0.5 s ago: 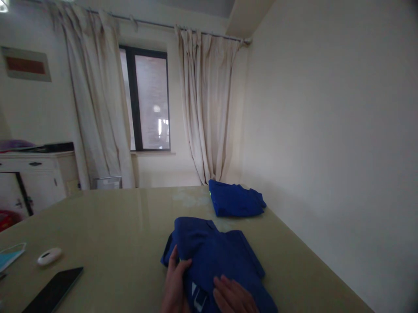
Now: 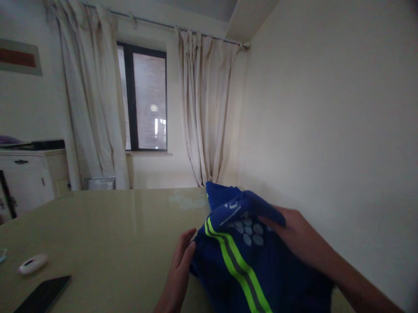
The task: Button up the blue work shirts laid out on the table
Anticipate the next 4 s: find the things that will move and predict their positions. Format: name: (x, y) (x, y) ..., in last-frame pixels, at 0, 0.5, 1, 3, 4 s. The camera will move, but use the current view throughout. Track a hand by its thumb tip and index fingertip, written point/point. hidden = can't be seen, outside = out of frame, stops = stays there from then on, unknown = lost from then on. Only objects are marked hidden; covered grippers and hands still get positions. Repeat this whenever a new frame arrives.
blue work shirt with reflective stripes: (251, 256) (247, 170) (232, 202) stops
left hand: (193, 240)/(195, 231) (189, 251)/(188, 243) (192, 261)/(194, 270) unknown
right hand: (258, 218)/(252, 215) (242, 154)/(241, 154) (182, 259)/(178, 257) (188, 270)/(184, 263) (219, 208)/(219, 209)

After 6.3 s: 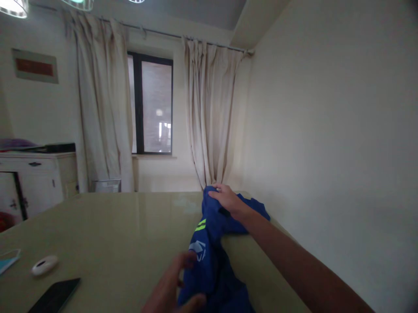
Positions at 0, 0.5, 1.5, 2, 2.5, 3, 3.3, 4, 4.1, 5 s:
blue work shirt with reflective stripes: (210, 252) (191, 255) (194, 251) (196, 265) (196, 256) (189, 239) stops
left hand: (202, 278)/(195, 250) (173, 225)/(178, 222) outside/(191, 295) unknown
right hand: (206, 193)/(205, 190) (183, 232)/(183, 213) (252, 262)/(255, 249) (279, 303)/(268, 286) outside/(193, 297) (192, 262)/(189, 255) (195, 261)/(191, 260) (202, 264)/(196, 258) (201, 262)/(196, 255) (204, 261)/(199, 261)

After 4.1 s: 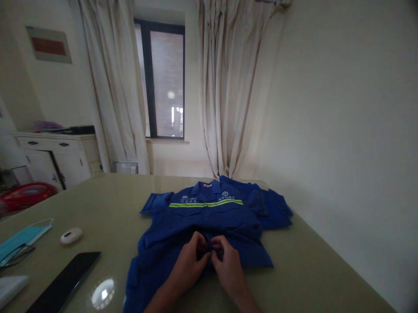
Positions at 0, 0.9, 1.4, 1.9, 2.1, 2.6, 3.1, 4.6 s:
left hand: (207, 253)/(206, 247) (208, 249)/(206, 249) (209, 259)/(215, 251) (210, 257)/(215, 260) (209, 257)/(213, 262) (206, 259)/(210, 254) (209, 244)/(205, 258) (210, 251)/(209, 251)
right hand: (215, 252)/(209, 243) (218, 251)/(213, 250) (220, 249)/(216, 250) (222, 253)/(218, 251) (221, 255)/(218, 254) (212, 258)/(210, 259) (210, 255)/(210, 259) (213, 253)/(211, 254)

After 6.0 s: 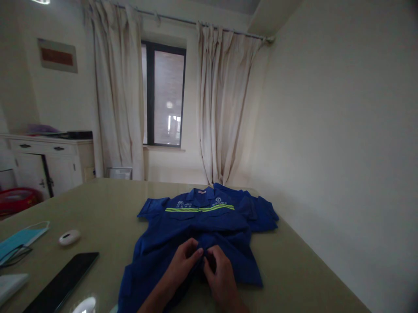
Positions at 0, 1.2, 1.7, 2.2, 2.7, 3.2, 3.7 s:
blue work shirt with reflective stripes: (197, 236) (198, 248) (198, 234) (199, 233) (199, 235) stops
left hand: (203, 249)/(199, 253) (187, 270)/(192, 266) (188, 237)/(193, 228) (199, 255)/(208, 249) (193, 256)/(198, 250) (201, 247)/(203, 252) (202, 246)/(205, 252)
right hand: (206, 259)/(205, 261) (206, 257)/(209, 263) (203, 253)/(197, 246) (208, 251)/(205, 253) (201, 257)/(200, 250) (209, 251)/(204, 249) (208, 250)/(204, 251)

